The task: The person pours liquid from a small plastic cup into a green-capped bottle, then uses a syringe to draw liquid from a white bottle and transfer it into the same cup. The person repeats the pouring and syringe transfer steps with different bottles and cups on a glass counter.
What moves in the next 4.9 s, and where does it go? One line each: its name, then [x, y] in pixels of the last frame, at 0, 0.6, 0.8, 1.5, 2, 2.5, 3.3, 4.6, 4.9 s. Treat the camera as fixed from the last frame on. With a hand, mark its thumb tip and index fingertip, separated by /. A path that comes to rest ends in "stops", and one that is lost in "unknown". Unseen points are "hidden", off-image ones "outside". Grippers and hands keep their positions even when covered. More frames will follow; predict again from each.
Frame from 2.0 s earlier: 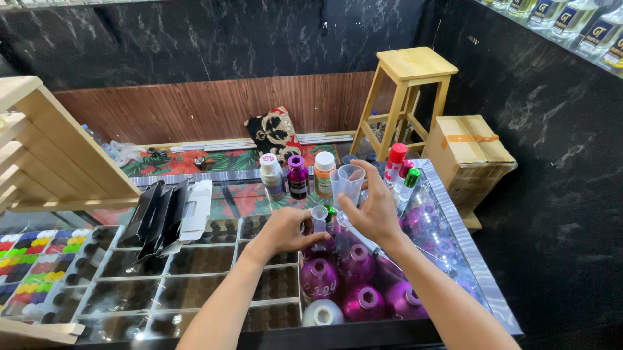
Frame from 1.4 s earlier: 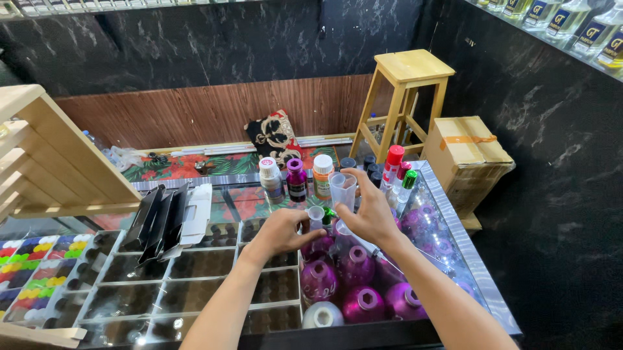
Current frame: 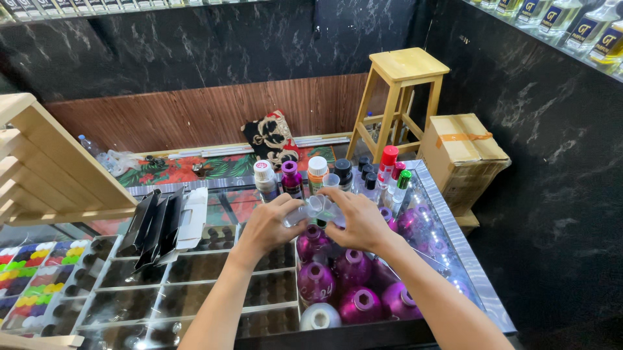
left hand: [309, 222]/[305, 207] [298, 215]/[303, 202] [298, 215]/[303, 202] [296, 211]/[305, 200] [294, 207]/[304, 200] [294, 207]/[304, 198] [308, 211]/[305, 197] [319, 220]/[308, 215] [320, 223]/[307, 217]
right hand: [330, 225]/[320, 193] [326, 230]/[315, 195] [325, 230]/[315, 196] [326, 229]/[315, 196] [326, 230]/[316, 196] [327, 230]/[317, 196] [329, 227]/[319, 194] [324, 220]/[325, 187] [322, 212]/[319, 191]

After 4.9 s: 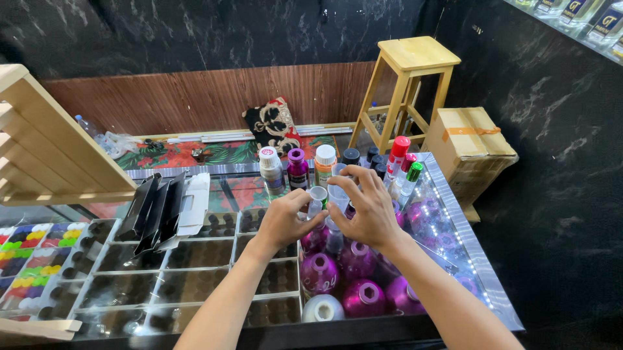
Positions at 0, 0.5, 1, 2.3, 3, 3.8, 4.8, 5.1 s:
large clear plastic measuring cup: [337, 199] [337, 199] [337, 199] [338, 199] [313, 199] [304, 194] stops
small clear funnel: [317, 193] [321, 192] [350, 176] hidden hidden hidden hidden hidden
small clear glass bottle: [313, 208] [313, 209] [313, 209] [308, 206] [287, 196] [289, 204] [318, 229] [321, 231]
left hand: [326, 213]/[314, 207] [323, 212]/[315, 205] [326, 212]/[315, 202] [321, 210]/[311, 202] [302, 190]/[290, 188] [302, 204]/[294, 200] [332, 234]/[325, 225] [334, 235]/[328, 226]
right hand: [330, 202]/[329, 181] [330, 198]/[326, 198] [354, 182]/[353, 183] [337, 220]/[353, 205] [307, 219]/[316, 207] [324, 207]/[322, 193] [333, 216]/[340, 207] [334, 216]/[343, 209]

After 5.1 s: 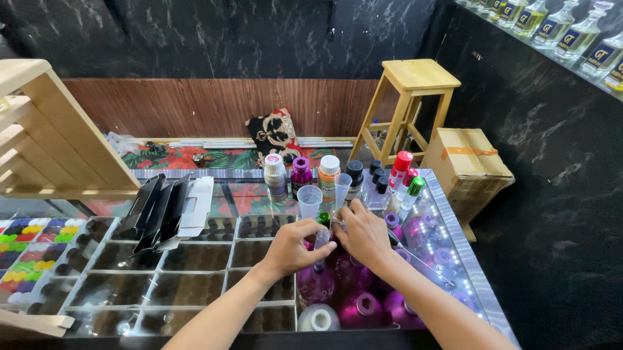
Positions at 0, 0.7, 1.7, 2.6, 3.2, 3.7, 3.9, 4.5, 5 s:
small clear glass bottle: [320, 239] [315, 239] [314, 239] [310, 240] stops
shiny green cap: [324, 219] [324, 219] [324, 219] [324, 219] [324, 219] [324, 219] [324, 220] [339, 214] [325, 224]
silver spray pump: [336, 221] [350, 217] [333, 225] [326, 232] [327, 231] [327, 231] [327, 232] [323, 228] hidden
right hand: [333, 226]/[343, 219] [346, 218]/[343, 212] [334, 229]/[331, 218] [329, 236]/[332, 228] [324, 235]/[324, 224] [341, 215]/[336, 213] [336, 232]/[327, 214] [348, 216]/[341, 203] [331, 226]/[328, 211]

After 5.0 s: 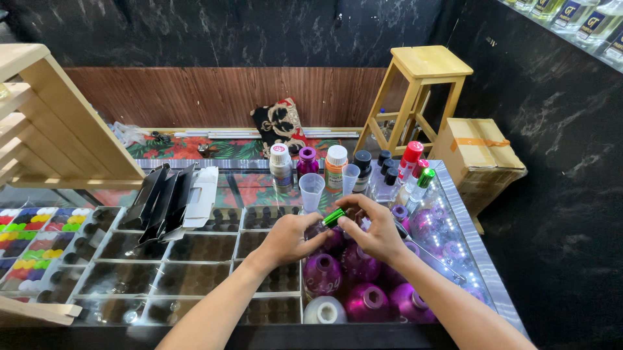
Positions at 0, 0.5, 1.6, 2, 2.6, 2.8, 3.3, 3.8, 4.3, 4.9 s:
small clear glass bottle: [313, 229] [313, 230] [396, 208] [400, 200] [405, 190] stops
shiny green cap: [333, 217] [333, 218] [392, 193] [416, 178] [410, 171] stops
small clear glass bottle: [418, 194] [418, 194] hidden hidden hidden hidden hidden hidden [314, 232] [314, 229]
shiny green cap: [426, 177] [426, 177] [426, 177] hidden hidden hidden [422, 179] [410, 183] [334, 222] [335, 219]
left hand: [332, 233]/[323, 225] [335, 232]/[326, 226] [335, 237]/[332, 233] [321, 230]/[304, 238] [317, 227]/[298, 231] [313, 226]/[300, 229] [311, 225]/[300, 229] [317, 235]/[305, 239] [330, 240]/[314, 235] [329, 234]/[317, 232]
right hand: [340, 219]/[336, 203] [339, 221]/[335, 207] [379, 196]/[386, 192] [409, 183]/[420, 179] [405, 179]/[413, 162] [410, 175]/[416, 162] [417, 186]/[427, 177] [402, 185]/[407, 179] [330, 225]/[329, 212] [335, 225]/[336, 211]

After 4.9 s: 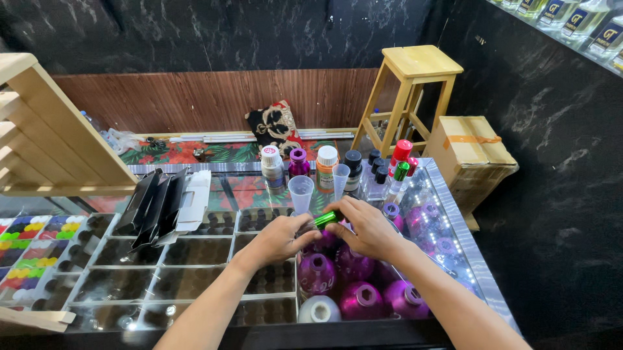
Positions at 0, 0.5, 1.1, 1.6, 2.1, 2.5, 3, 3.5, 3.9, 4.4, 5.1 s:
small clear glass bottle: [305, 228] [307, 232] [307, 228] [305, 231] [302, 227] [310, 230] [316, 230] [320, 233] [318, 233] [314, 234] [309, 230]
shiny green cap: [325, 219] [325, 222] [327, 218] [343, 203] [346, 208] [342, 210] stops
left hand: [320, 234]/[309, 232] [324, 236]/[311, 233] [323, 234]/[308, 234] [320, 236]/[309, 234] [313, 234]/[308, 230] [322, 238]/[317, 227] [331, 241]/[322, 228] [325, 226]/[320, 239] [319, 220]/[317, 245] [327, 208]/[332, 243] [313, 208]/[312, 243]
right hand: [326, 225]/[327, 210] [330, 218]/[342, 226] [328, 226]/[329, 211] [344, 209]/[345, 190] [342, 214]/[340, 201] [337, 204]/[334, 201] [326, 214]/[347, 232] [326, 213]/[350, 236] [327, 215]/[348, 237] [323, 225]/[331, 225] [334, 221]/[333, 215]

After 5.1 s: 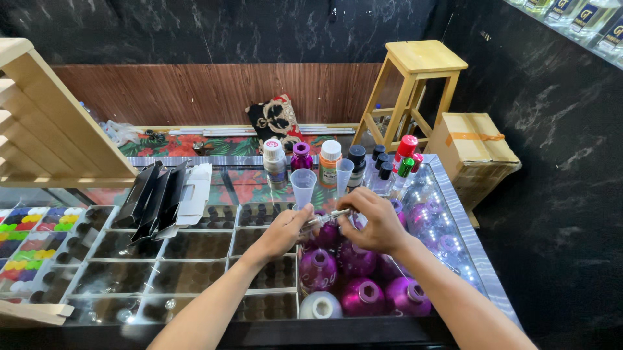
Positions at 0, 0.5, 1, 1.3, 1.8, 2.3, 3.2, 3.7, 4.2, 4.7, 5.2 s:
large clear plastic measuring cup: [303, 187] [303, 187] [303, 187] [303, 187] [303, 187] [303, 187] [303, 187] [318, 199] [341, 192] [364, 180] [354, 185]
small clear funnel: [348, 224] [348, 224] [347, 222] [344, 213] [339, 198] [326, 209] [274, 178] [290, 188] [292, 188] [319, 210] [321, 211]
small clear glass bottle: [311, 226] [314, 221] [315, 221] [315, 221] [316, 224] [313, 227] [272, 196] [288, 204] [295, 203] [319, 225] [320, 225]
silver spray pump: [338, 213] [356, 194] hidden hidden hidden hidden hidden hidden hidden hidden hidden
left hand: [317, 203]/[315, 239] [320, 218]/[315, 233] [323, 222]/[313, 234] [320, 222]/[317, 232] [326, 229]/[321, 234] [326, 234]/[320, 225] [281, 199]/[281, 188] [300, 208]/[303, 198] [304, 208]/[305, 201] [329, 230]/[317, 219] [327, 231]/[321, 214]
right hand: [337, 216]/[336, 210] [356, 198]/[359, 191] [352, 223]/[347, 218] [347, 230]/[348, 226] [343, 203]/[344, 200] [335, 215]/[335, 213] [330, 212]/[329, 192] [326, 220]/[332, 181] [329, 207]/[346, 177] [353, 190]/[374, 169] [352, 196]/[364, 177]

